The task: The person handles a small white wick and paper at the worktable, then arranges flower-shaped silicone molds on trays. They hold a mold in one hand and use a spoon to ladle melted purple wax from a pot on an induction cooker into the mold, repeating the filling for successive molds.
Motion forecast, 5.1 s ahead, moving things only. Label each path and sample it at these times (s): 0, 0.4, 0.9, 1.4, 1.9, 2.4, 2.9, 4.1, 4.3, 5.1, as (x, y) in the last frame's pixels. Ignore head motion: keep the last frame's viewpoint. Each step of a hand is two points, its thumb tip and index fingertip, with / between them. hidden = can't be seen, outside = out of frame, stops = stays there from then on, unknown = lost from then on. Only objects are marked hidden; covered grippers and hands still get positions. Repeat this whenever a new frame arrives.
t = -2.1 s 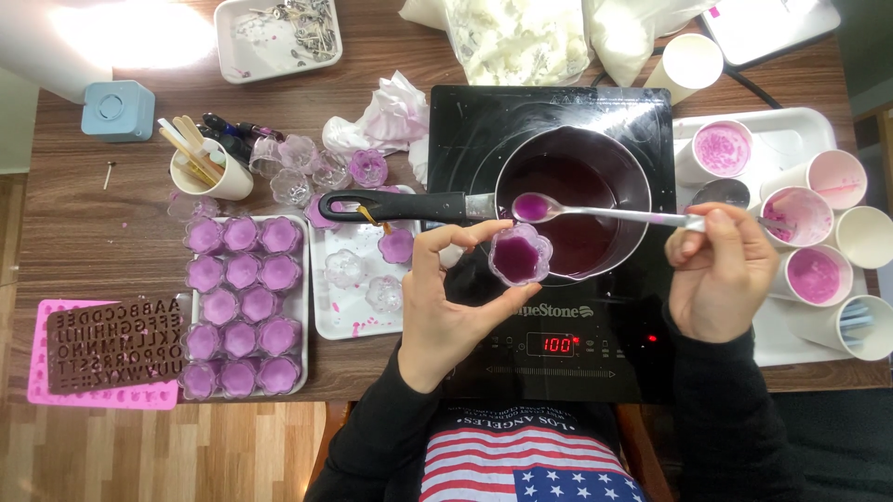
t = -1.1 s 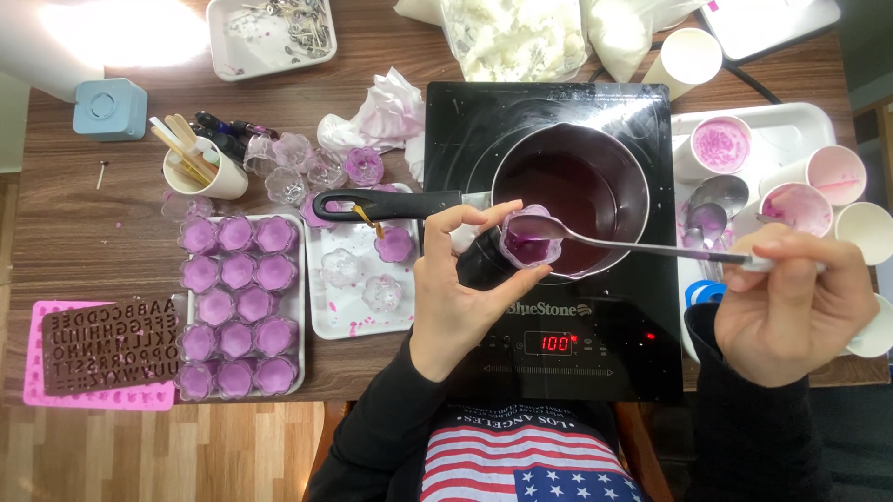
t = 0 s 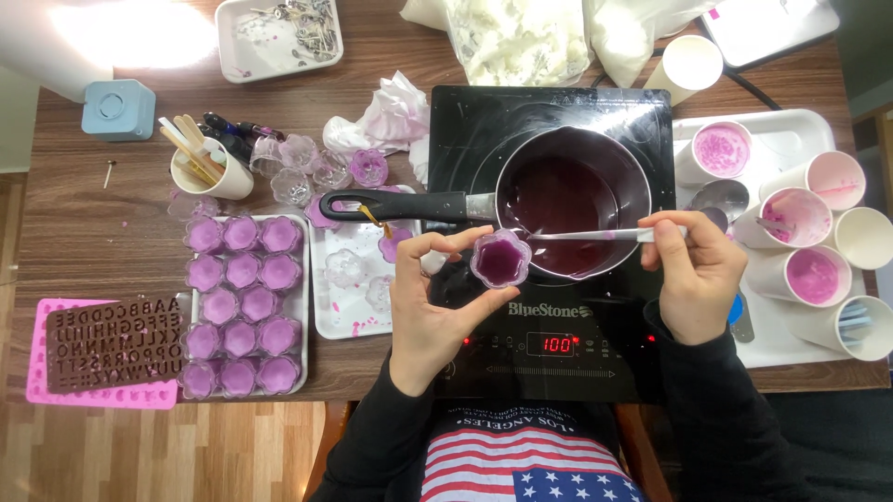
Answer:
clear flower-shaped mold: (501, 259) (507, 259) (528, 249) (529, 245) (510, 252) (492, 263) (509, 259) (524, 238) (511, 239) (505, 247)
long metal spoon: (593, 236) (598, 219) (659, 212) (640, 258) (636, 202) (591, 235) (618, 203) (666, 203) (640, 194) (593, 213)
left hand: (512, 291)/(453, 245) (518, 290)/(455, 246) (537, 279)/(479, 234) (541, 276)/(480, 228) (521, 281)/(459, 238) (504, 292)/(437, 250) (519, 289)/(455, 243) (534, 269)/(469, 218) (524, 270)/(454, 220) (517, 279)/(452, 229)
right hand: (660, 223)/(646, 223) (702, 215)/(684, 215) (799, 212)/(768, 226) (790, 278)/(764, 259) (747, 213)/(722, 217) (660, 224)/(644, 224) (727, 209)/(706, 216) (806, 221)/(773, 225) (740, 206)/(721, 208) (698, 210)/(678, 210)

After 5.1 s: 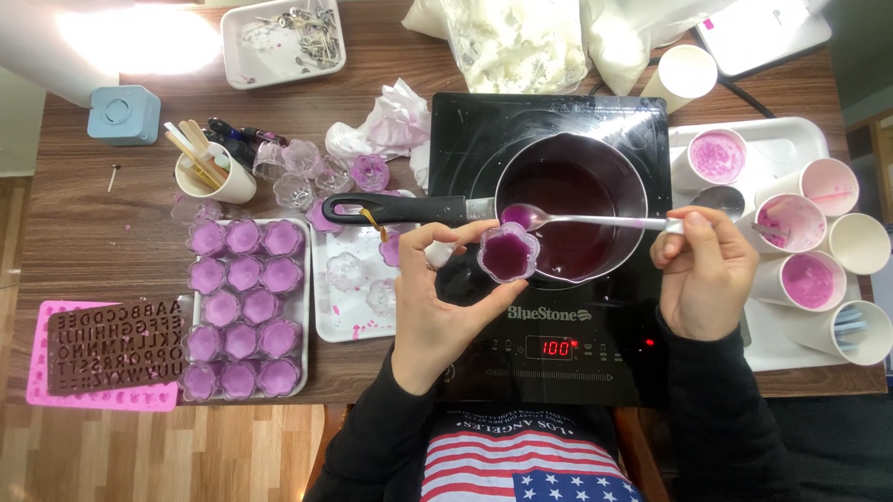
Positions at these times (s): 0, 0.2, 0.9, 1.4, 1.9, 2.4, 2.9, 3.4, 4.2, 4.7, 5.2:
clear flower-shaped mold: (508, 252) (518, 251) (533, 236) (524, 241) (497, 247) (502, 246) (524, 243) (534, 236) (504, 239) (504, 239) (519, 240)
long metal spoon: (593, 219) (614, 208) (644, 235) (657, 228) (609, 206) (590, 225) (658, 194) (643, 239) (618, 198) (587, 231) (636, 196)
left hand: (520, 283)/(456, 234) (527, 282)/(464, 233) (546, 264)/(486, 213) (536, 270)/(474, 219) (511, 276)/(443, 232) (514, 277)/(450, 231) (535, 271)/(475, 222) (544, 266)/(484, 214) (519, 269)/(449, 223) (517, 269)/(449, 224) (531, 270)/(467, 221)
right hand: (697, 216)/(677, 216) (727, 210)/(704, 215) (790, 234)/(754, 255) (804, 235)/(772, 251) (684, 211)/(673, 215) (685, 212)/(667, 216) (788, 204)/(760, 218) (781, 245)/(749, 256) (697, 203)/(683, 207) (674, 214)/(655, 216) (758, 206)/(738, 213)

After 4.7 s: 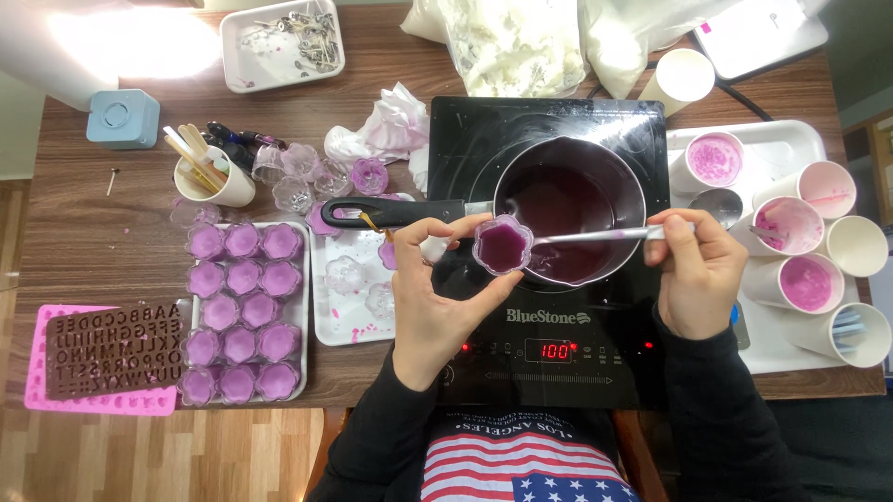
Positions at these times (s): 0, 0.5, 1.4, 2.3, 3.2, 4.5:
clear flower-shaped mold: (502, 244) (518, 245) (524, 243) (506, 245) (530, 240) (505, 248)
long metal spoon: (586, 236) (634, 201) (636, 262) (594, 240) (657, 202) (607, 207)
left hand: (515, 274)/(448, 229) (530, 275)/(466, 226) (536, 274)/(473, 223) (519, 276)/(456, 228) (542, 270)/(484, 219) (516, 279)/(454, 231)
right hand: (673, 219)/(654, 220) (756, 210)/(736, 218) (798, 287)/(775, 272) (659, 220)/(644, 222) (794, 204)/(765, 224) (683, 206)/(670, 209)

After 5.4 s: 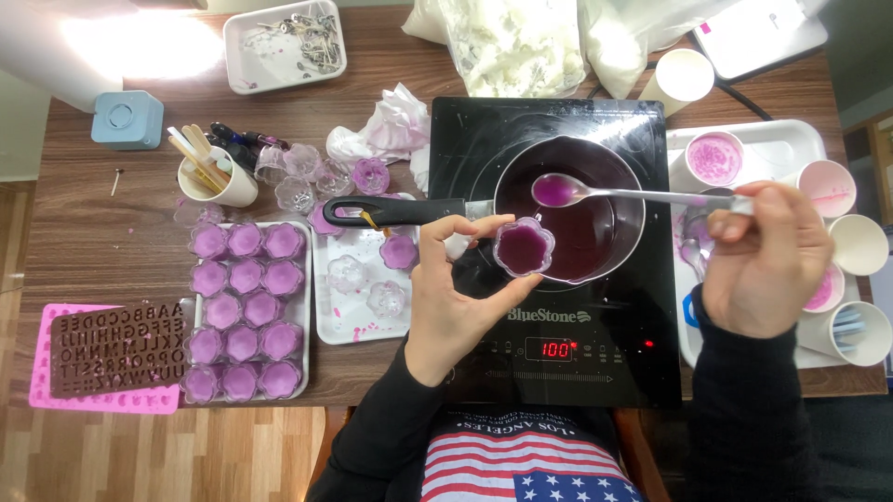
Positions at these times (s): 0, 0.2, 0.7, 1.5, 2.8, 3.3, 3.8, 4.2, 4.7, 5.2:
clear flower-shaped mold: (523, 247) (534, 246) (536, 244) (506, 247) (537, 237) (535, 239) (520, 244) (495, 242) (491, 245) (490, 248)
long metal spoon: (642, 195) (662, 196) (645, 261) (614, 196) (648, 216) (645, 253) (659, 192) (600, 191) (613, 253) (577, 212)
left hand: (534, 277)/(475, 226) (545, 276)/(488, 222) (547, 275)/(489, 221) (517, 275)/(453, 228) (549, 265)/(491, 213) (546, 270)/(486, 215) (531, 275)/(468, 226) (508, 274)/(442, 229) stops
right hand: (764, 202)/(746, 217) (804, 201)/(778, 221) (816, 279)/(787, 268) (687, 206)/(672, 210) (785, 219)/(758, 233) (814, 265)/(777, 261) (793, 202)/(766, 212) (660, 196)/(650, 198) (674, 227)/(670, 236) (620, 223)/(611, 215)

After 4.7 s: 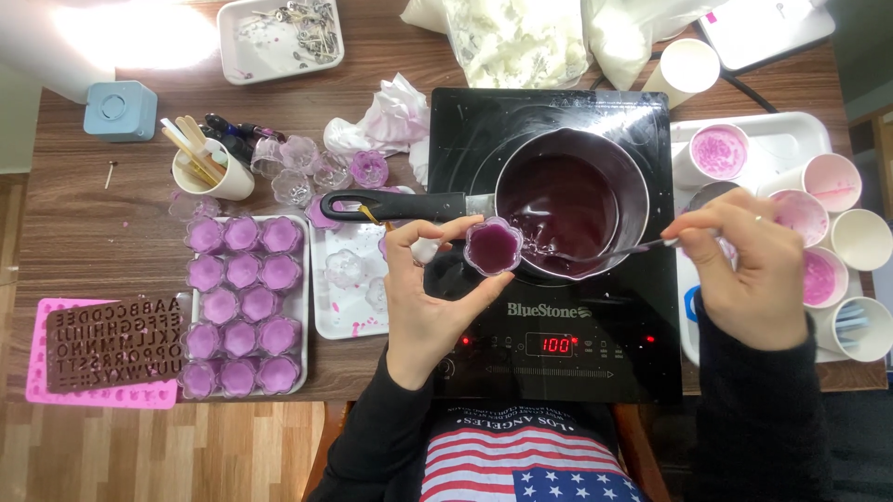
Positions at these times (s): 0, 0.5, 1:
long metal spoon: (617, 252) (581, 211) (641, 223)
right hand: (680, 227)/(676, 235) (624, 222)/(615, 214) (702, 204)/(700, 216)

